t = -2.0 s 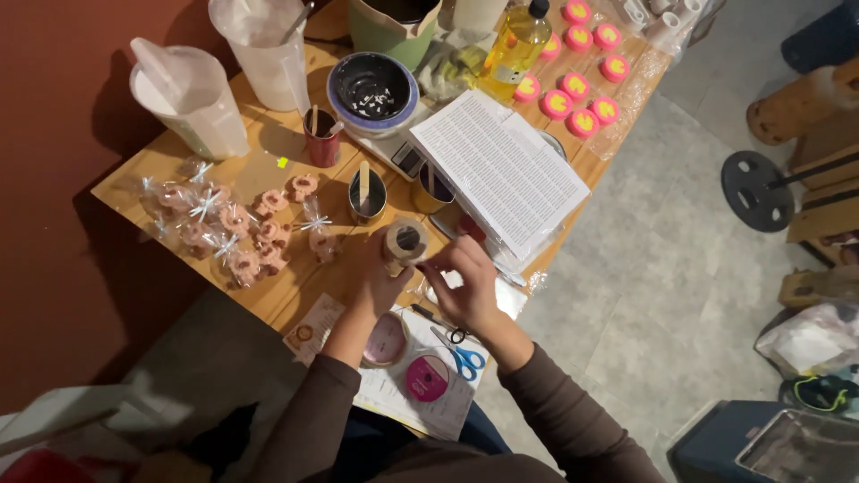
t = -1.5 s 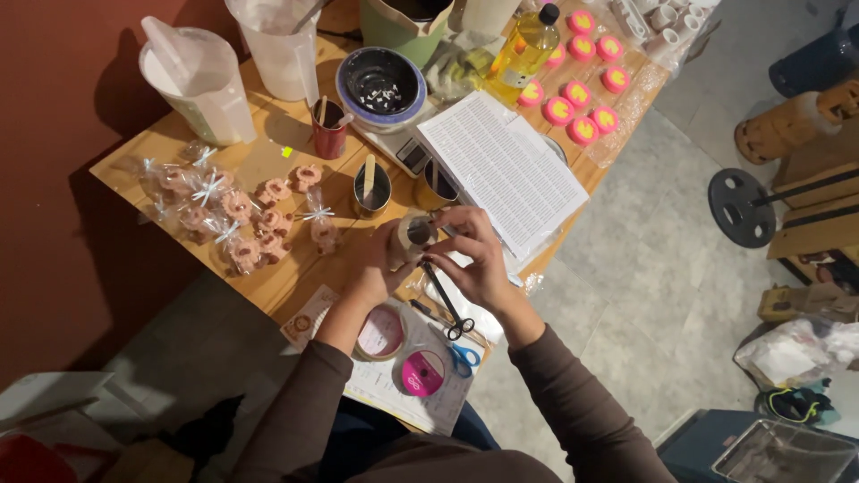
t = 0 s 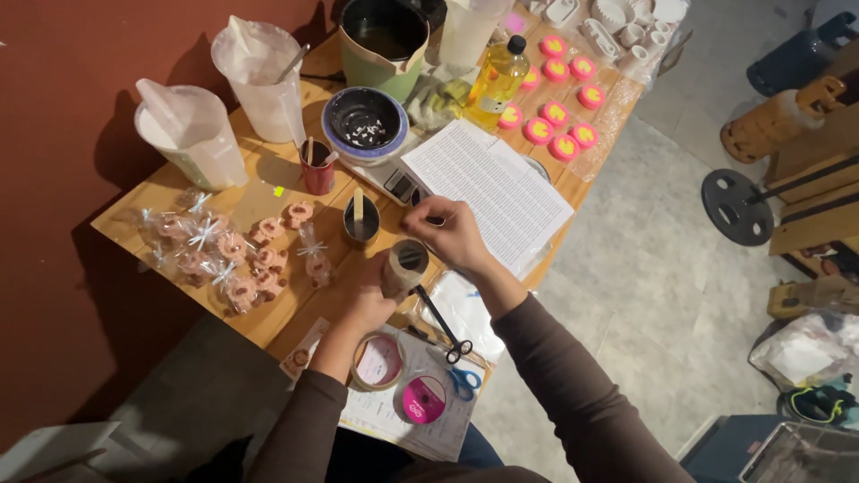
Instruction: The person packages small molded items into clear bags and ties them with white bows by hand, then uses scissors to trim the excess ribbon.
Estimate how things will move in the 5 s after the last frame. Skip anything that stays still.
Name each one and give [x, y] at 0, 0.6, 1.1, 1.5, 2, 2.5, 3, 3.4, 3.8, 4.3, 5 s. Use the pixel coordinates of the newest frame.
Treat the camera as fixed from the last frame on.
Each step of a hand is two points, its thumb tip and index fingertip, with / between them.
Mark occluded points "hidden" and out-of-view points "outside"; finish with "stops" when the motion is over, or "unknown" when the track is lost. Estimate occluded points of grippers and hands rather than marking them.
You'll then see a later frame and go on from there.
roll of clear tape: [377, 361] [377, 361] [377, 361] [377, 361] [377, 361] [377, 361] [377, 361] [376, 354] [370, 348] [426, 433] outside
left hand: [407, 292]/[401, 255] [396, 248]/[395, 235] [395, 249]/[394, 239] [394, 285]/[396, 273] [362, 377]/[363, 370] outside [407, 434]/[402, 435] [349, 383]/[360, 369] [347, 380]/[354, 363] [370, 464]/[385, 417] outside/[415, 482]
right hand: [409, 224]/[409, 225] [413, 247]/[411, 242] [411, 238]/[411, 234] [418, 291]/[415, 276] [522, 324]/[519, 316] [485, 402]/[479, 399] [425, 373]/[425, 361] [429, 340]/[428, 328] [455, 348]/[454, 337] [465, 447]/[458, 416] outside/[480, 436]

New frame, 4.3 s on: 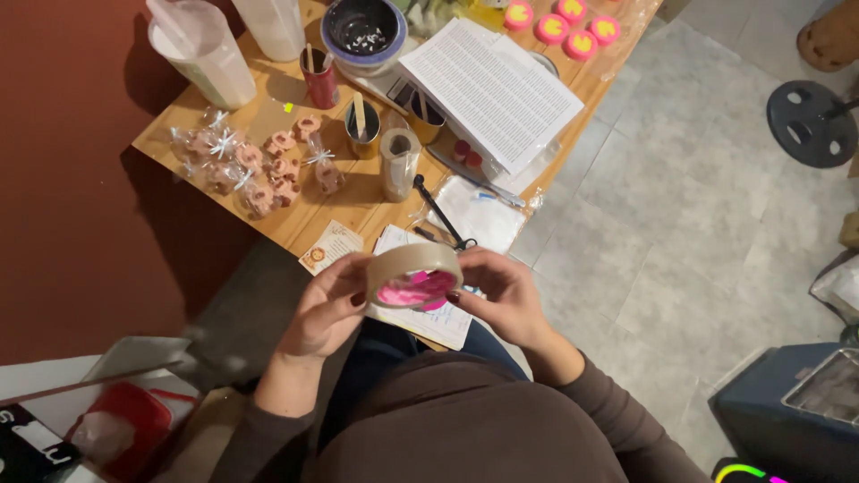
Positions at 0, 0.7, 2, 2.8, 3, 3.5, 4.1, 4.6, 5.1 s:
roll of clear tape: [413, 275] [433, 314] [421, 271] [417, 268] [413, 268] [413, 275] [414, 271] [420, 273] [418, 265]
left hand: [361, 298]/[376, 262] [396, 324]/[391, 295] [445, 309]/[439, 302] [442, 300]/[440, 299] [435, 303]/[436, 300] [435, 315]/[436, 302] [433, 311]/[436, 299] [444, 311]/[435, 297] [439, 298]/[426, 274]
right hand: [454, 294]/[448, 268] [457, 341]/[459, 267] [447, 318]/[465, 273] [470, 277]/[472, 275] [479, 279]/[482, 271] [471, 297]/[473, 285] [476, 285]/[480, 277] [470, 284]/[474, 276] [456, 284]/[465, 283]

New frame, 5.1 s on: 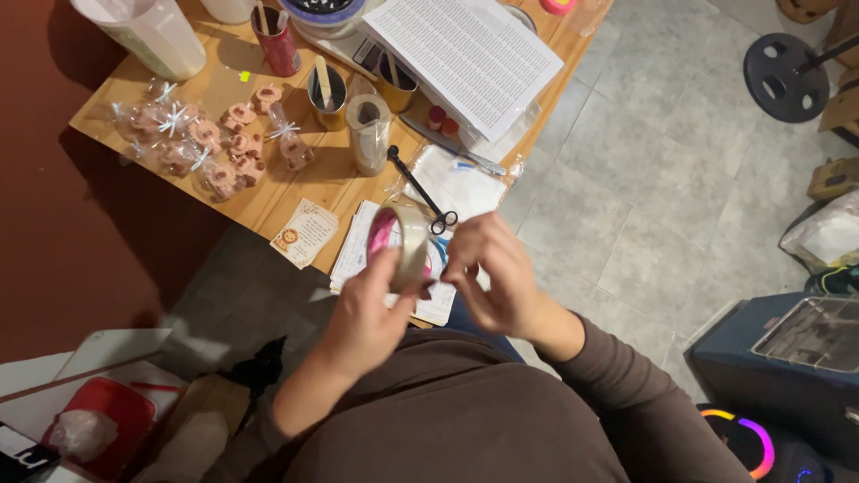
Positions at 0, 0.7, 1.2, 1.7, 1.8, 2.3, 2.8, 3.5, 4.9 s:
roll of clear tape: [400, 248] [373, 245] [371, 244] [372, 252] [371, 254] [376, 261] [374, 263] [359, 247] [369, 251]
blue-handled scissors: [440, 247] [440, 247] [440, 247] [458, 247] [465, 254] [442, 260] [421, 259] [455, 240] [441, 253]
left hand: [424, 282]/[409, 258] [385, 249]/[365, 237] [382, 251]/[379, 230] [387, 249]/[382, 232] [387, 249]/[382, 232] [391, 255]/[387, 237] [390, 258]/[388, 239] [395, 250]/[398, 227] [358, 163]/[334, 119]
right hand: [441, 267]/[451, 266] [392, 222]/[397, 220] [398, 220]/[397, 208] [473, 265]/[472, 256] [480, 273]/[481, 263] [455, 276]/[455, 272] [438, 274]/[445, 271] [469, 265]/[483, 245] [448, 239]/[453, 234]

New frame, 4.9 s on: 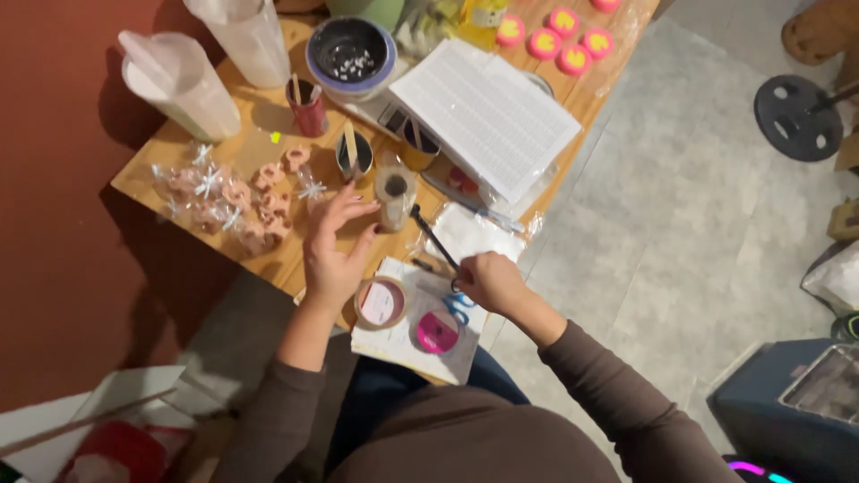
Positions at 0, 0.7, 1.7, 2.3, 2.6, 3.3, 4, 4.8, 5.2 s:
left hand: [375, 225]/[353, 187] [385, 194]/[348, 157] [387, 175]/[357, 150] [393, 194]/[355, 156] [393, 192]/[354, 151] [391, 184]/[362, 146] [393, 188]/[369, 146] [393, 191]/[366, 144] [394, 190]/[357, 144]
right hand: [460, 286]/[465, 281] [411, 192]/[418, 192] [407, 151]/[407, 151] [414, 188]/[416, 184] [415, 191]/[415, 186] [416, 191]/[409, 176] [415, 183]/[410, 189] [386, 140]/[381, 129] [424, 187]/[420, 185]

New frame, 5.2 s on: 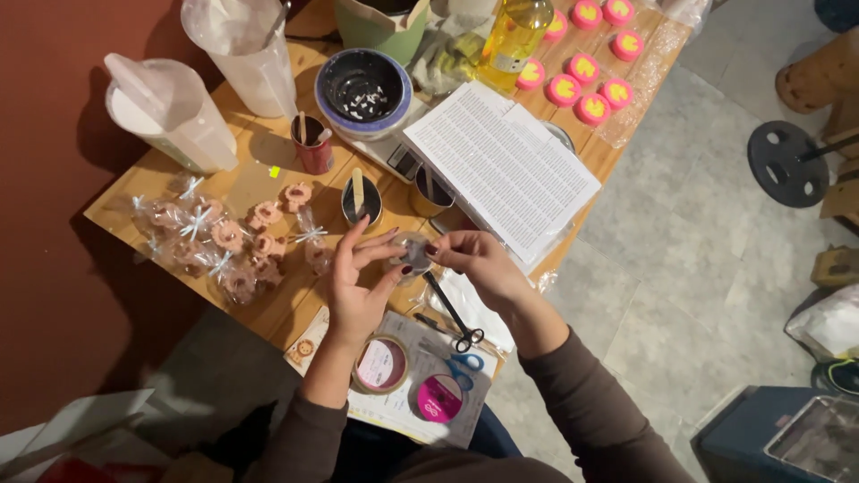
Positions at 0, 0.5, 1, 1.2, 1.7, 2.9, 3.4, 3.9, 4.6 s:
cardboard tube: [412, 258] [412, 258] [412, 258] [412, 258] [412, 258] [412, 258] [412, 258] [412, 258] [433, 251]
small clear plastic bag: [413, 254] [414, 252] [408, 252] [404, 256] [403, 258] [413, 261] [401, 301] [367, 409] [366, 458]
left hand: [406, 266]/[369, 216] [412, 275]/[374, 219] [412, 274]/[363, 212] [427, 281]/[378, 209] [425, 277]/[383, 205] [389, 257]/[390, 241] [368, 316]/[367, 295] [369, 481]/[374, 378] outside/[387, 427]
right hand: [437, 256]/[433, 253] [426, 252]/[424, 255] [415, 255]/[436, 221] [416, 262]/[428, 216] [408, 255]/[429, 196] [432, 244]/[436, 247] [438, 276]/[446, 285] [403, 481]/[414, 461] [412, 305]/[442, 249]

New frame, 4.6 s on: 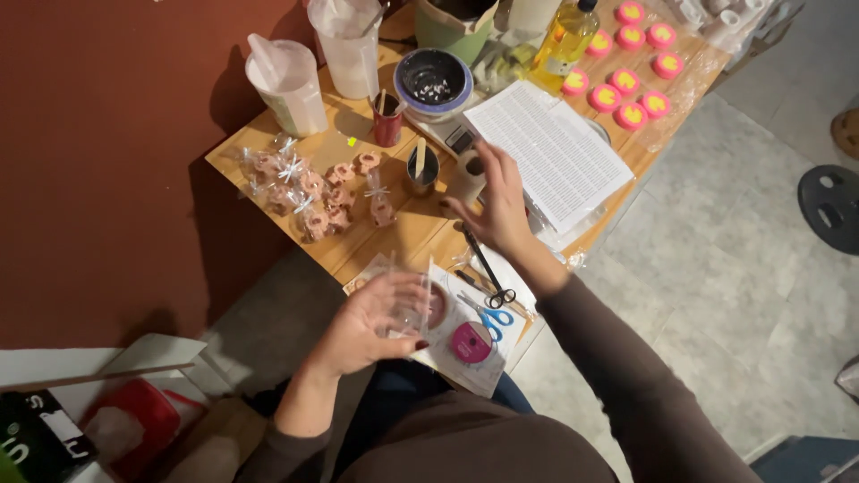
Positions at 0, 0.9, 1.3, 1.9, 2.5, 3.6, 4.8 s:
small clear plastic bag: [403, 301] [416, 301] [407, 248] [419, 235] [423, 228] stops
peach molded figure: [366, 162] [366, 162] [366, 162] [366, 162] [375, 159] hidden [419, 225]
left hand: [414, 345]/[421, 282] [426, 347]/[419, 279] [400, 258]/[402, 247] [404, 240]/[404, 230] [405, 233]/[407, 221] [417, 227]/[409, 209] [429, 243]/[419, 203]
right hand: [450, 200]/[479, 142] [441, 318]/[422, 307] [425, 267]/[425, 267] [386, 139]/[378, 133] [387, 153]/[384, 148] [388, 141]/[387, 118] [430, 234]/[432, 230]

